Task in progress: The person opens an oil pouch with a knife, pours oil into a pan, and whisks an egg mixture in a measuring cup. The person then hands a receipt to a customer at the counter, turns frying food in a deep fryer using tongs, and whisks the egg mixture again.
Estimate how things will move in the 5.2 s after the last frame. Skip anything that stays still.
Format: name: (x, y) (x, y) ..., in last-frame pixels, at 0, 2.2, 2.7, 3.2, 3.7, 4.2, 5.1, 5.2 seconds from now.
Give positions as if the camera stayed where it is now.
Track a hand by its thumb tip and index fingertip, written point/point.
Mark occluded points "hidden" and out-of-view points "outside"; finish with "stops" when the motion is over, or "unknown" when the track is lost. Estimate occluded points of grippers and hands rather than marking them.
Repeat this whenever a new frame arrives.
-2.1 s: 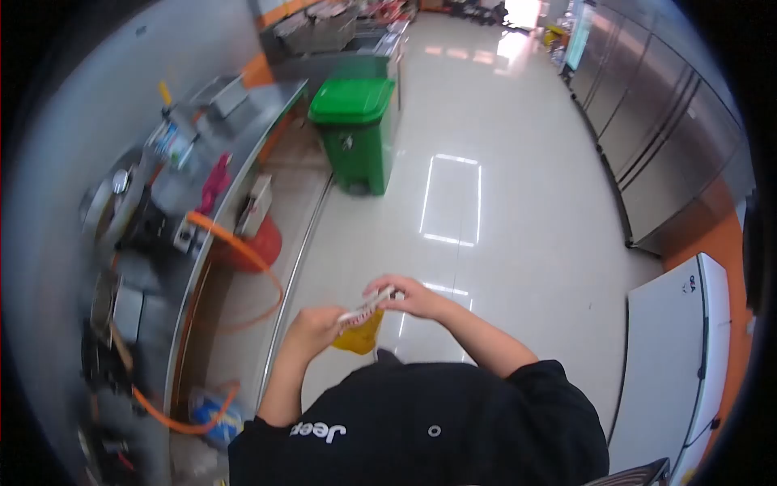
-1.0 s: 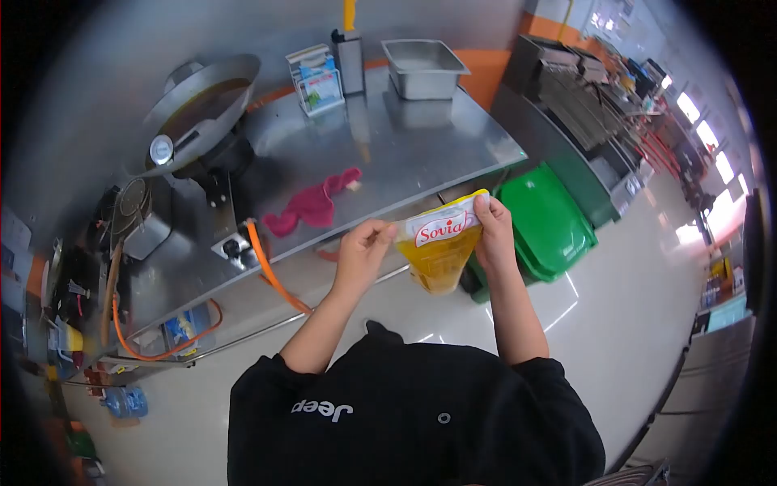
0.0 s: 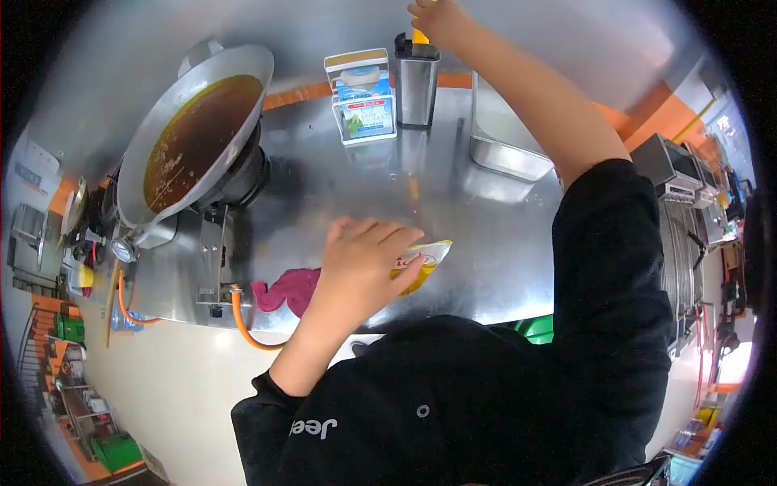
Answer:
yellow Sovia oil pouch: (415, 265) hidden (395, 290) (395, 290) (413, 286) (406, 284) (402, 281) (401, 278)
yellow-handled knife: (420, 36) hidden (490, 11) outside (537, 280) (475, 283) (453, 280) (453, 279)

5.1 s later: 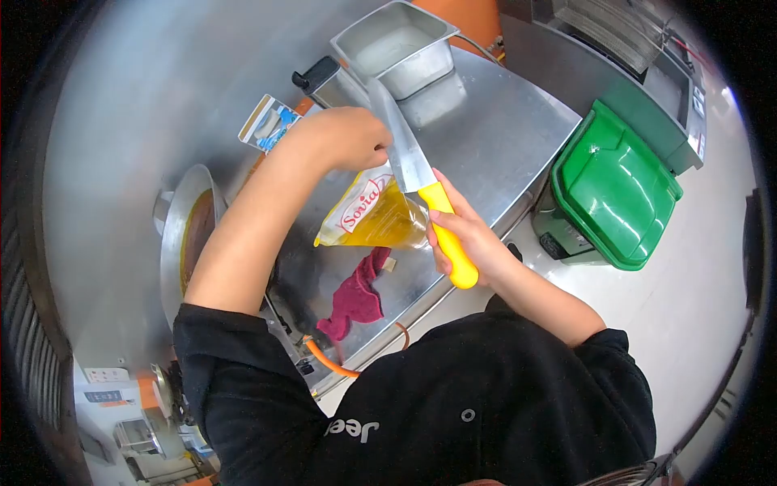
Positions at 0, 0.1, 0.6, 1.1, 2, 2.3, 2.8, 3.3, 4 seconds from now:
yellow-handled knife: (419, 180) (419, 179) (420, 173) (425, 172) (420, 186) (427, 183) (424, 197) (416, 202) (483, 89)
small plastic pouch corner: hidden hidden hidden hidden hidden hidden hidden (386, 157) (294, 207)
left hand: (376, 148)/(366, 146) (374, 152)/(367, 148) (371, 154)/(363, 149) (374, 158)/(373, 155) (382, 155)/(378, 149) (384, 153)/(383, 148) (388, 156)/(388, 148) (386, 156)/(387, 149) (281, 211)/(281, 207)
right hand: (434, 213)/(433, 175) (434, 212)/(433, 174) (435, 212)/(435, 172) (441, 212)/(438, 171) (433, 221)/(433, 189) (443, 217)/(439, 181) (433, 227)/(429, 194) (420, 233)/(418, 198) (509, 134)/(504, 113)

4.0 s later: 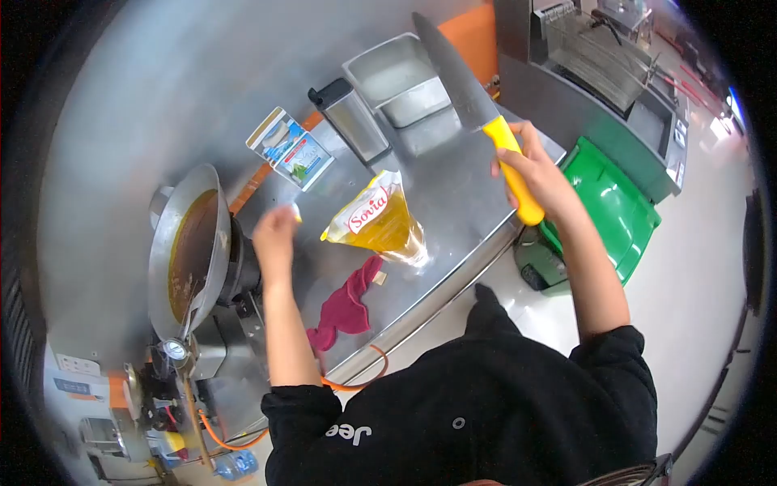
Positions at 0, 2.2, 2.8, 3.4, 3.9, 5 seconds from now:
yellow Sovia oil pouch: (381, 220) hidden (389, 229) (389, 262) (324, 481) outside
yellow-handled knife: (483, 115) hidden (316, 60) (317, 82) stops
small plastic pouch corner: (296, 214) (322, 235) (322, 235) (322, 235) hidden hidden

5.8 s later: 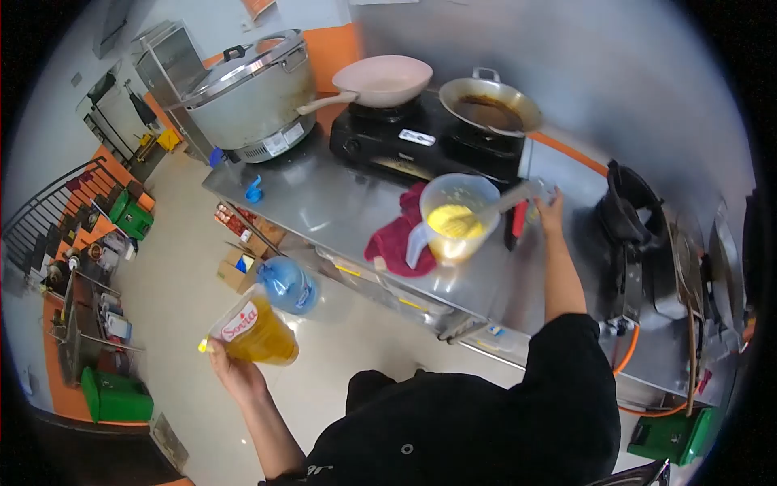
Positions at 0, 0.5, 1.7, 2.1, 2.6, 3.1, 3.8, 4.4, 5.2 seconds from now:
yellow Sovia oil pouch: (255, 332) (276, 172) (281, 161) (281, 161) (279, 163) (277, 172) (272, 154) (268, 150) (265, 148)
small clear measuring cylinder: (539, 193) (584, 101) (351, 34) (340, 133) (339, 160) (320, 158) (316, 155) stops
left hand: (211, 341)/(216, 326) (252, 159)/(255, 157) (350, 150)/(358, 149) (247, 161)/(243, 158) (258, 160)/(273, 158) (256, 163)/(264, 164) (252, 148)/(258, 152) (250, 145)/(254, 149) (246, 144)/(251, 149)
right hand: (535, 194)/(555, 183) (592, 108)/(607, 96) (358, 35)/(378, 21) (343, 147)/(362, 130) (338, 176)/(350, 157) (322, 175)/(329, 154) (316, 173)/(323, 150) stops

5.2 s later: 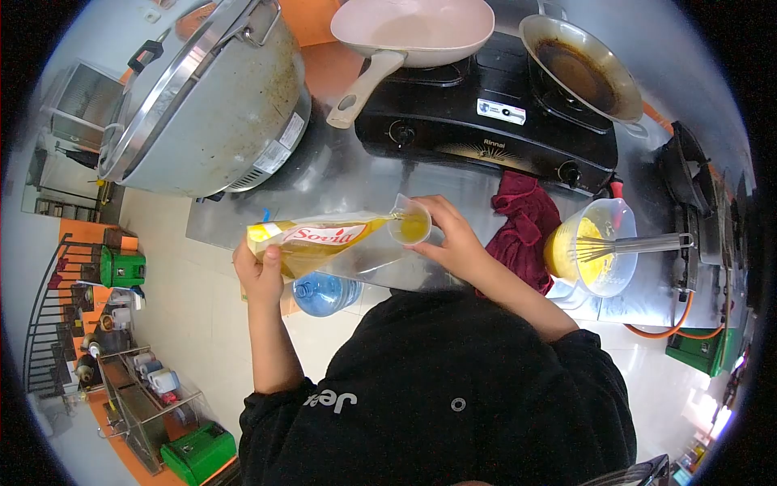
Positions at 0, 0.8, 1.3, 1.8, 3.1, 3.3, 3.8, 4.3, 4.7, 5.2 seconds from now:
yellow Sovia oil pouch: (318, 241) (319, 215) (301, 156) stops
small clear measuring cylinder: (410, 222) (422, 180) outside outside hidden hidden (653, 207) stops
clear measuring jug of egg mixture: (591, 248) (591, 248) (591, 248) (591, 248) (591, 248) (591, 248) (573, 239) (569, 234) (575, 235) (585, 241)
metal whisk: (629, 245) (629, 245) (629, 245) (629, 245) (629, 245) (629, 245) (629, 245) (683, 275) (683, 282) (671, 319)
left hand: (271, 245)/(271, 228) (284, 223)/(282, 210) (286, 178)/(284, 174) (301, 228)/(285, 211) (250, 405)/(329, 432) (556, 377)/(622, 353) (580, 313)/(577, 286) (576, 303)/(573, 281) (577, 302)/(576, 278) (576, 302)/(583, 266)
right hand: (411, 244)/(411, 202) (414, 205)/(429, 149) outside outside unknown

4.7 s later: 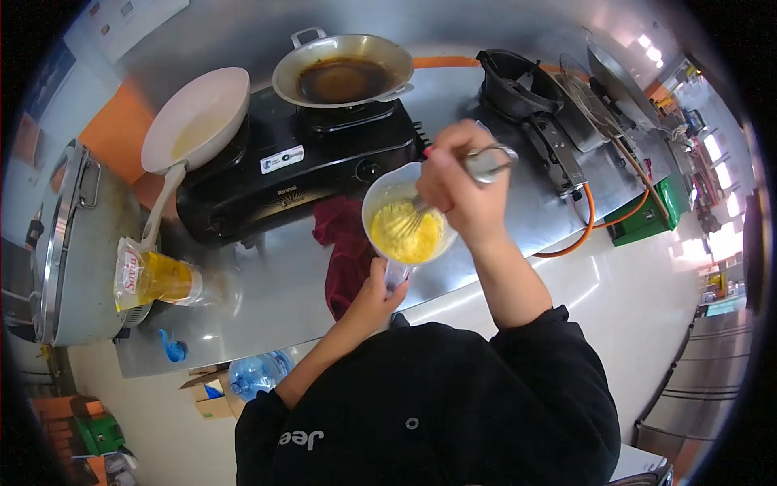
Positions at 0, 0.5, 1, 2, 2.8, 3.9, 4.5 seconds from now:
clear measuring jug of egg mixture: (407, 219) (422, 218) (430, 217) (429, 216) (407, 208) (428, 211) (422, 202)
metal whisk: (435, 198) (421, 249) (442, 217) (474, 222) (482, 219) (462, 191) (475, 168)
left hand: (406, 281)/(392, 261) (403, 283)/(390, 247) (399, 277)/(393, 244) (396, 263)/(393, 236) (393, 254)/(392, 238) (393, 250)/(389, 228) (392, 242)/(391, 216)
right hand: (417, 154)/(425, 157) (434, 226)/(439, 223) (504, 209)/(492, 205) (499, 220)/(499, 219) (473, 203)/(471, 204) (463, 168)/(464, 172) (460, 150)/(462, 156)

